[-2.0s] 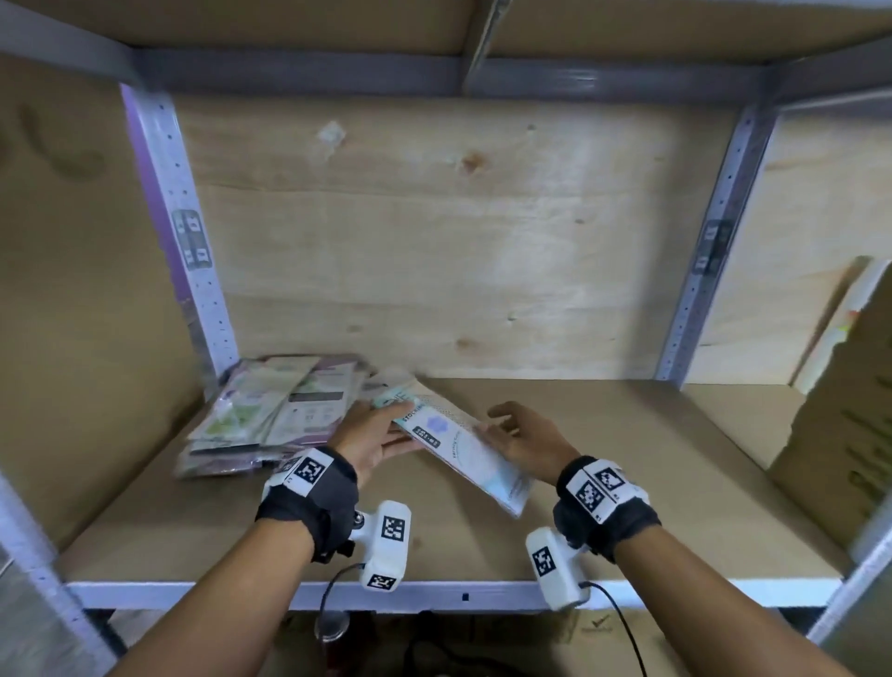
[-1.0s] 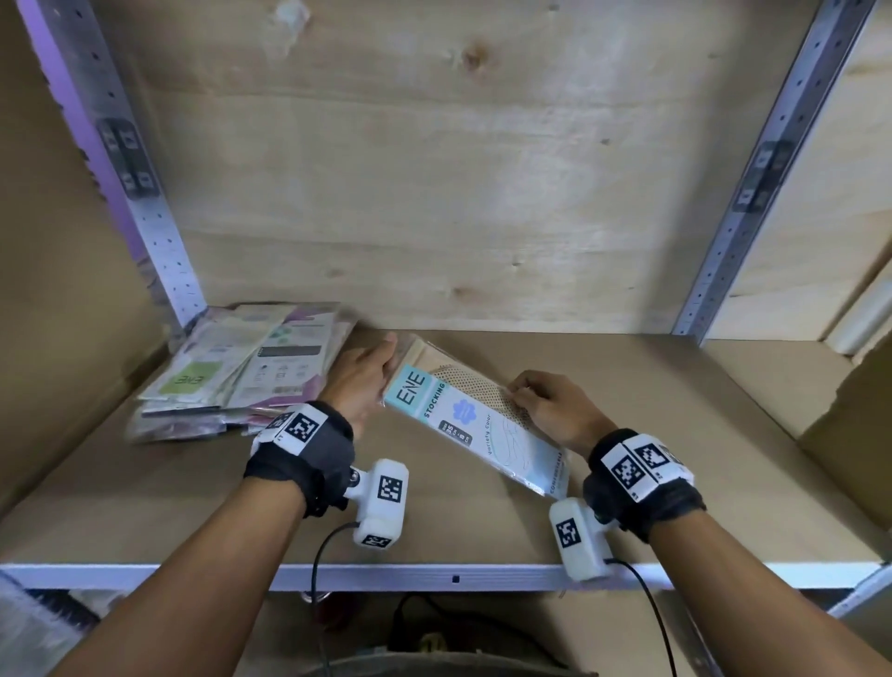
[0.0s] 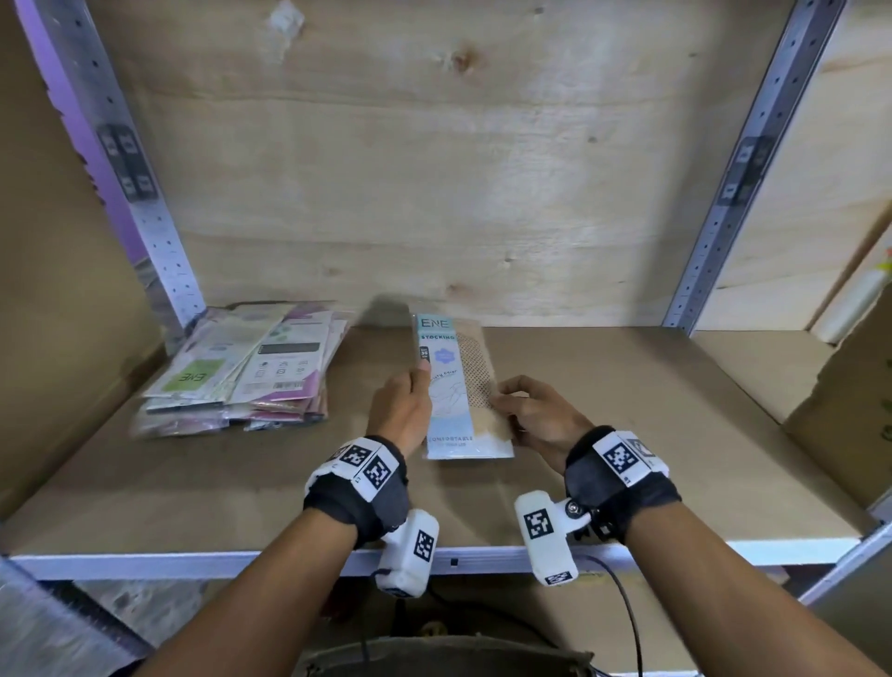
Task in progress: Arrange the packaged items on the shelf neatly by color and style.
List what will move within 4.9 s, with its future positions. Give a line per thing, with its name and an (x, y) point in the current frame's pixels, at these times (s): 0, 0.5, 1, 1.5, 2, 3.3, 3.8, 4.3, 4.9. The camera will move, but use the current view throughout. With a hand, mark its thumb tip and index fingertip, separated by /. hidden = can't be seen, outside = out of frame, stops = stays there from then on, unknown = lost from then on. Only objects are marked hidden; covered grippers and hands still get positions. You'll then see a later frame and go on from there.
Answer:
light blue stocking packet: (459, 385) (459, 384) (476, 410) (489, 412) (573, 392) (655, 379) stops
purple stocking packet: (286, 356) (286, 356) (286, 356) (286, 356) (286, 356) (286, 356) (286, 356) (324, 370) (428, 406)
left hand: (423, 357)/(435, 392) (419, 355)/(429, 391) (439, 403)/(434, 407) (461, 415)/(457, 416) (557, 392)/(553, 389) (502, 379)/(500, 382) (279, 360)/(281, 366) (279, 360)/(283, 360) (397, 361)/(401, 364)
right hand: (490, 396)/(495, 394) (485, 396)/(495, 396) (495, 413)/(511, 419) (512, 424)/(522, 412) (593, 398)/(603, 384) (588, 382)/(578, 386) (327, 355)/(339, 370) (340, 385)/(339, 385) (453, 439)/(446, 403)

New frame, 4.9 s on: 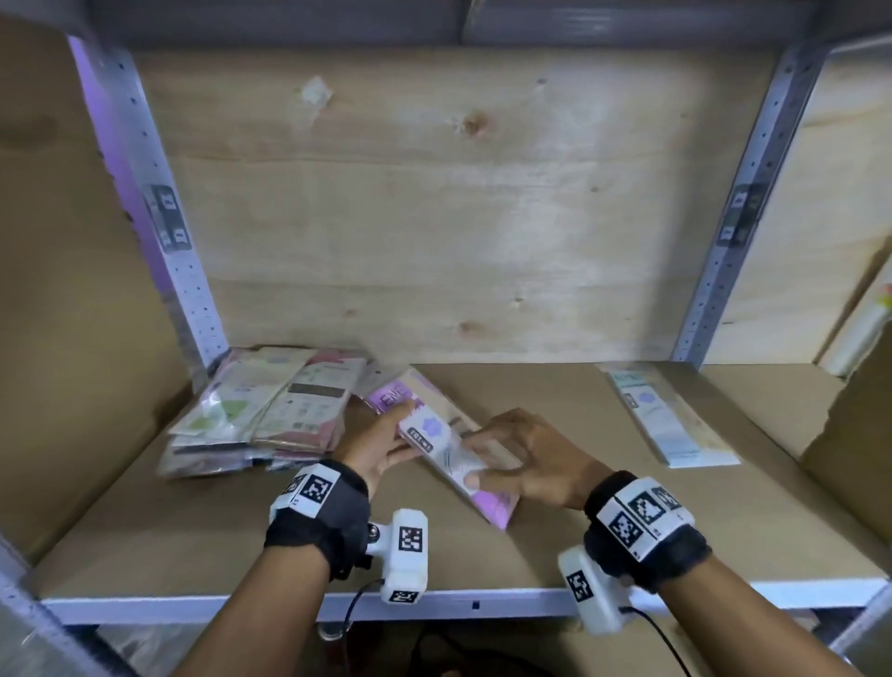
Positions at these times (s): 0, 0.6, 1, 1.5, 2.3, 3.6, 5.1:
purple stocking packet: (446, 445) (495, 467) (493, 473) (480, 464) (496, 435) (665, 402) (665, 411)
left hand: (416, 400)/(419, 403) (424, 395)/(419, 396) (410, 379)/(402, 422) (408, 369)/(422, 390) (481, 455)/(470, 450) (663, 434)/(659, 418) (287, 389)/(286, 388)
right hand: (472, 479)/(464, 442) (516, 425)/(514, 446) (503, 426)/(520, 453) (493, 425)/(515, 454) (534, 429)/(526, 427) (698, 427)/(706, 409) (355, 404)/(364, 415)

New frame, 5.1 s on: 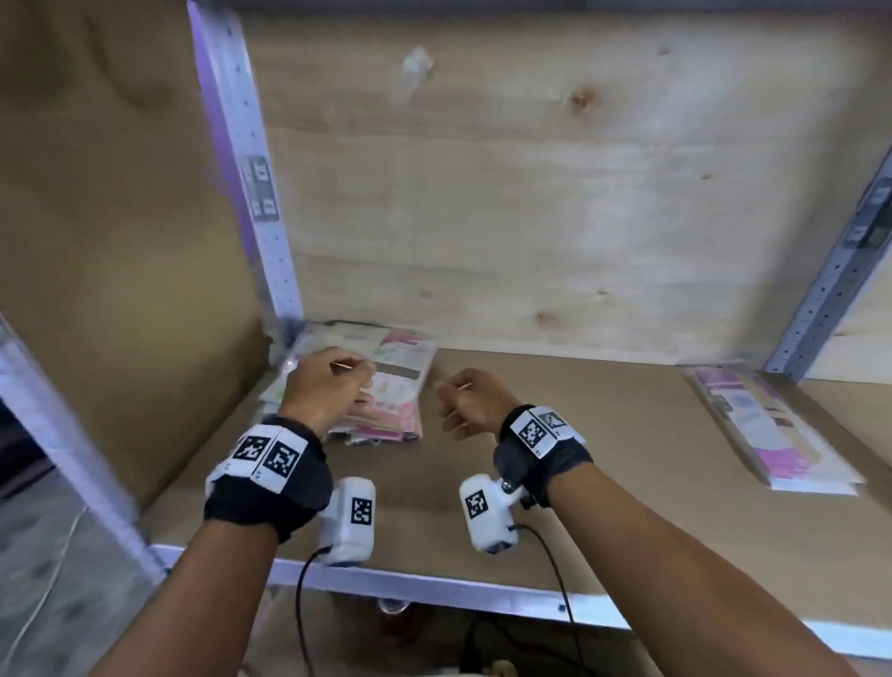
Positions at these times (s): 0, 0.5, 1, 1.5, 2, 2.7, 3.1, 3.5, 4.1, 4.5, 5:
pink stocking packet: (394, 377) (419, 390) (519, 417) (586, 451) (584, 466) (579, 468) (576, 450) (579, 446) (589, 427) (588, 411) (632, 412)
left hand: (371, 367)/(371, 366) (366, 383)/(366, 384) (502, 374)/(494, 391) (580, 428)/(578, 424) (511, 389)/(505, 410) (497, 373)/(487, 419) (505, 363)/(532, 388) (470, 358)/(508, 391) (550, 406)/(556, 432) (556, 397)/(564, 421) (622, 456)/(613, 438)
right hand: (433, 388)/(442, 400) (431, 412)/(438, 408) (575, 456)/(548, 430) (618, 423)/(622, 444) (604, 434)/(611, 445) (594, 432)/(601, 444) (594, 419)/(603, 435) (612, 418)/(617, 436) (600, 443)/(589, 433) (610, 434)/(610, 415) (647, 448)/(671, 421)

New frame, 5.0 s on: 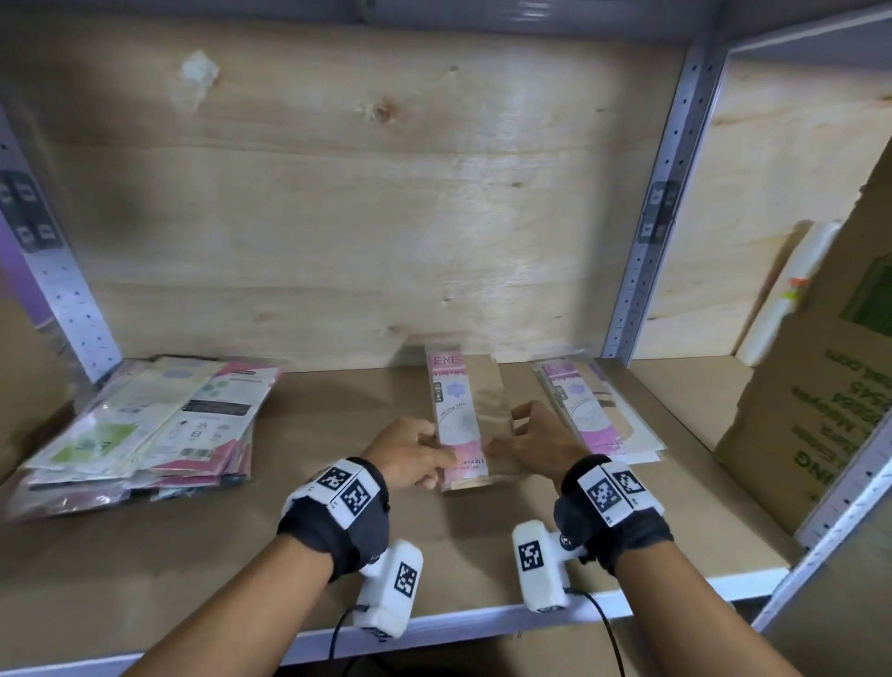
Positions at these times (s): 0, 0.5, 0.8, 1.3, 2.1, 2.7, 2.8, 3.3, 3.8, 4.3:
pink stocking packet: (471, 415) (497, 419) (504, 419) (496, 413) stops
pink stocking packet: (212, 416) (212, 416) (212, 416) (212, 416) (212, 416) (261, 435) (291, 435) (323, 415) (398, 455) (398, 478)
left hand: (458, 461)/(454, 444) (500, 466)/(480, 446) (504, 466)/(488, 446) (457, 431)/(444, 424) (163, 409)/(163, 416) (204, 418)/(206, 421) (241, 403)/(246, 410) (321, 394)/(325, 398) (338, 412)/(342, 408) (296, 397)/(293, 436)
right hand: (481, 449)/(507, 418) (517, 462)/(525, 438) (520, 455)/(531, 434) (518, 421)/(516, 415) (248, 418)/(263, 426) (283, 443)/(285, 438) (310, 443)/(315, 431) (364, 494)/(363, 453) (424, 419)/(432, 433) (424, 430)/(441, 460)

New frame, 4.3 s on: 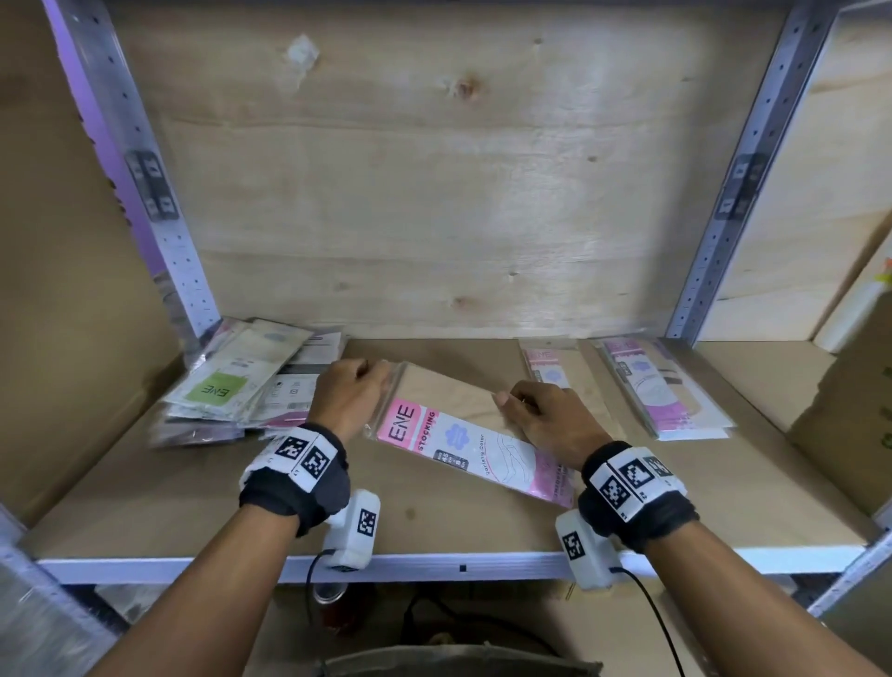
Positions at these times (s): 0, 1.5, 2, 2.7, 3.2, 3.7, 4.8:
pink stocking packet: (474, 434) (479, 409) (521, 380) (573, 388) (574, 389) (567, 383) (567, 383)
purple stocking packet: (294, 384) (294, 384) (294, 384) (294, 384) (294, 384) (294, 384) (360, 375)
left hand: (383, 356)/(379, 391) (355, 343)/(413, 362) (512, 426)/(508, 416) (565, 421)/(553, 411) (558, 404)/(531, 389) (394, 371)/(392, 370) (308, 361)/(308, 367)
right hand: (499, 392)/(515, 420) (523, 386)/(528, 410) (558, 404)/(551, 396) (606, 415)/(614, 395) (608, 412)/(613, 389) (493, 391)/(488, 388) (377, 392)/(378, 378)

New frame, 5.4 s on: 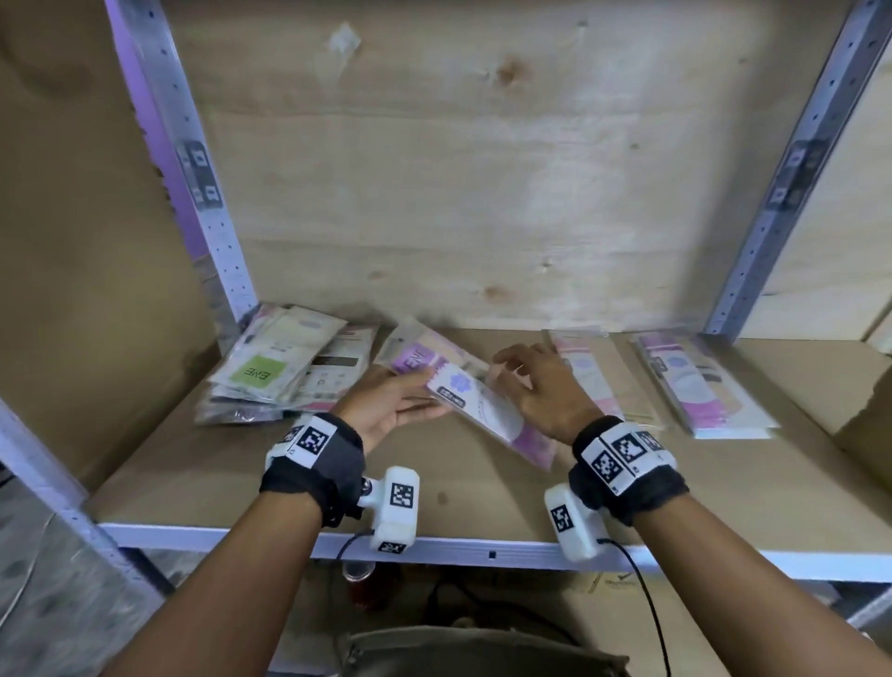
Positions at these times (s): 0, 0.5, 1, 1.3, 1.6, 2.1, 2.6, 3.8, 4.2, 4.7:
purple stocking packet: (471, 395) (499, 408) (493, 426) (495, 423) (500, 419) (486, 411) (484, 413) (522, 392) (573, 367) (679, 361)
left hand: (436, 371)/(444, 377) (429, 355)/(435, 364) (408, 373)/(410, 389) (410, 346)/(405, 385) (411, 332)/(412, 364) (397, 326)/(404, 338) (402, 331)/(417, 346) (516, 409)/(512, 402) (559, 376)/(545, 365) (677, 372)/(653, 360)
right hand: (492, 371)/(494, 363) (524, 374)/(518, 385) (514, 392)/(513, 401) (514, 386)/(517, 397) (512, 385)/(516, 398) (508, 380)/(505, 398) (501, 385)/(499, 403) (561, 400)/(549, 387) (606, 382)/(616, 355) (727, 369)/(736, 348)

